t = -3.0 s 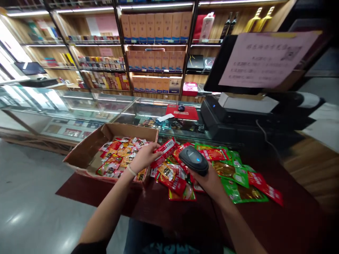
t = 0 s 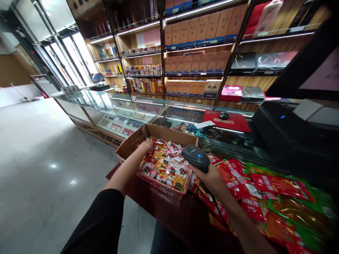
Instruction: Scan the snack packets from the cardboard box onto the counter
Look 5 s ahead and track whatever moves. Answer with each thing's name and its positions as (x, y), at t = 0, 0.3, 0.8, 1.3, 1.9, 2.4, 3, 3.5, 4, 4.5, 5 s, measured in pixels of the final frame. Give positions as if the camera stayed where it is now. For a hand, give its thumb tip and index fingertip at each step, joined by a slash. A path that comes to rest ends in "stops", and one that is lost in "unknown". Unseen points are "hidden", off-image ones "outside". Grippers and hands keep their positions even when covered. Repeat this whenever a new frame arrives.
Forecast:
black barcode scanner: (197, 158) (205, 159) (224, 166) (255, 186) (283, 203) (295, 216) (271, 199) (223, 179) (217, 176) (220, 176) (223, 164)
red snack packet: hidden hidden (169, 136) (201, 154) (213, 159) (214, 164) hidden hidden hidden hidden hidden
small yellow snack packet: hidden hidden hidden hidden hidden hidden hidden hidden hidden (181, 157) (182, 145)
left hand: (155, 151)/(152, 143) (154, 142)/(150, 138) (171, 137)/(172, 131) (203, 156)/(199, 154) (212, 163)/(214, 161) (228, 214)/(225, 194) (227, 202)/(235, 195) (163, 162)/(166, 161) (172, 180)/(173, 178) (180, 161)/(176, 160) (179, 149)/(180, 142)
right hand: (190, 166)/(191, 165) (198, 168)/(198, 169) (215, 175)/(218, 179) (247, 196)/(246, 184) (272, 212)/(267, 207) (279, 220)/(282, 228) (256, 207)/(262, 220) (215, 188)/(218, 193) (209, 185)/(210, 186) (211, 184)/(212, 185) (216, 173)/(222, 183)

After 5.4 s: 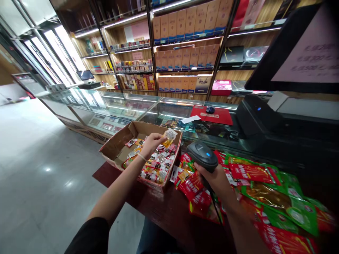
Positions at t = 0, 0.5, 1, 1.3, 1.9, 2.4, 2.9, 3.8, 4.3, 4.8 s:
black barcode scanner: (203, 155) (193, 160) (194, 161) (227, 151) (272, 155) (218, 154) (193, 149) (214, 146) (206, 150) (252, 146)
small yellow snack packet: (169, 138) (169, 139) (170, 141) (180, 143) (220, 168) hidden hidden hidden hidden hidden
small pink snack packet: hidden hidden hidden hidden hidden hidden hidden (177, 128) (178, 133) (193, 143)
left hand: (168, 139)/(166, 141) (168, 145)/(170, 138) (169, 149)/(172, 139) (177, 150)/(181, 141) (212, 168)/(221, 166) (166, 144)/(167, 143) (166, 155)/(167, 147) (179, 131)/(176, 130) (180, 136)/(179, 133) (192, 144)/(192, 143)
right hand: (195, 163)/(199, 171) (189, 168)/(189, 161) (190, 171)/(189, 164) (218, 161)/(220, 163) (255, 161)/(256, 168) (208, 163)/(213, 172) (185, 158)/(189, 164) (205, 153)/(209, 162) (201, 157)/(202, 153) (239, 153)/(242, 159)

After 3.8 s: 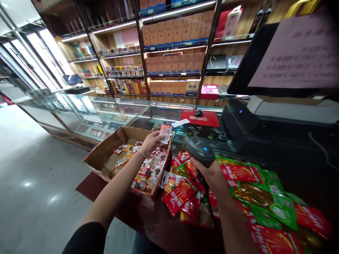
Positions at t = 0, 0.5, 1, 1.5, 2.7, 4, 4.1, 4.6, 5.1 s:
black barcode scanner: (200, 150) (192, 154) (233, 149) (253, 150) (173, 158) (185, 155) (188, 155) (194, 154) (265, 151)
small pink snack packet: (165, 133) (167, 138) (181, 147) (213, 171) hidden hidden hidden hidden hidden
small pink snack packet: hidden hidden hidden hidden hidden (155, 141) (158, 135) (163, 136) (211, 159)
left hand: (167, 136)/(165, 135) (168, 141)/(167, 137) (180, 149)/(181, 147) (206, 175)/(213, 170) (150, 177)/(149, 171) (155, 139)/(154, 139) (157, 138)/(155, 139) (163, 140)/(159, 139) (203, 161)/(202, 161)
right hand: (191, 158)/(195, 166) (188, 162)/(189, 158) (222, 155)/(226, 161) (241, 155)/(243, 162) (169, 168)/(171, 165) (179, 163)/(181, 160) (181, 162)/(183, 159) (189, 162)/(191, 160) (251, 158)/(250, 163)

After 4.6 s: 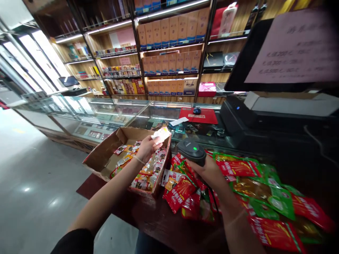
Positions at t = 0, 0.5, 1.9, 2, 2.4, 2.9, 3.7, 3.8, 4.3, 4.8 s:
black barcode scanner: (192, 151) (260, 145) (173, 159) (173, 159) (177, 156) (184, 153) (180, 158) (179, 159) (202, 148) (285, 149)
small pink snack packet: (162, 135) (209, 155) hidden hidden hidden hidden hidden hidden hidden hidden
small yellow snack packet: hidden hidden hidden hidden (147, 159) (140, 141) (152, 136) (151, 135) (161, 136) (225, 166)
left hand: (161, 138)/(158, 137) (201, 157)/(200, 157) (145, 173)/(146, 172) (146, 176)/(146, 175) (148, 166)/(145, 164) (141, 132)/(145, 137) (141, 127)/(149, 121) (141, 127)/(149, 121) (156, 125)/(165, 123) (221, 174)/(225, 160)
right hand: (187, 159)/(189, 156) (247, 152)/(247, 157) (168, 170)/(175, 175) (168, 170)/(174, 174) (172, 167)/(178, 172) (178, 164)/(183, 166) (175, 169)/(175, 164) (175, 170)/(173, 164) (196, 158)/(198, 159) (267, 151)/(262, 156)

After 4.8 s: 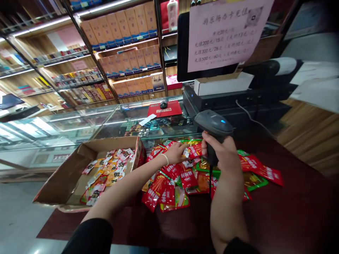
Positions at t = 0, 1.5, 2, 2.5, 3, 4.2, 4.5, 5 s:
black barcode scanner: (214, 127) (140, 152) (146, 148) (144, 153) (174, 131) (170, 137) (147, 150) (142, 153)
small yellow snack packet: (190, 152) (180, 155) (180, 155) (180, 155) hidden hidden hidden hidden
small pink snack packet: hidden hidden (119, 141) (117, 139) (136, 141) hidden hidden hidden
left hand: (188, 160)/(190, 146) (126, 158)/(127, 156) (116, 141)/(115, 140) (116, 142)/(114, 139) (136, 141)/(133, 141) (137, 144)/(138, 142) (122, 156)/(122, 153) (133, 174)/(135, 169)
right hand: (202, 133)/(203, 138) (134, 164)/(142, 165) (138, 159)/(145, 159) (139, 163)/(143, 160) (166, 142)/(172, 148) (162, 146)/(168, 150) (140, 161)/(149, 167) (136, 164)/(145, 168)

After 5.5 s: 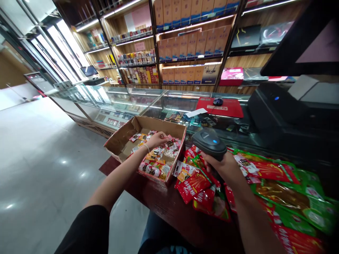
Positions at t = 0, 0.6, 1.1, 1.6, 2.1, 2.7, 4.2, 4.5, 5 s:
black barcode scanner: (209, 143) (215, 142) (204, 147) (207, 148) (332, 147) (279, 142) (202, 146) (209, 144) (202, 145)
small pink snack packet: (169, 142) (172, 132) (176, 129) (179, 132) (244, 162) (248, 164) hidden hidden hidden
small pink snack packet: hidden hidden hidden hidden hidden hidden (165, 134) (172, 124) (173, 126)
left hand: (171, 140)/(166, 140) (172, 119)/(177, 120) (176, 124)/(178, 129) (178, 126)/(179, 131) (238, 156)/(235, 158) (207, 134)/(207, 132) (167, 136)/(164, 135) (172, 122)/(172, 123) (171, 123)/(173, 122)
right hand: (200, 153)/(206, 162) (205, 151)/(212, 163) (200, 156)/(201, 148) (204, 157)/(203, 148) (301, 152)/(294, 157) (260, 149)/(261, 156) (195, 155)/(197, 153) (202, 152)/(203, 147) (196, 155)/(197, 150)

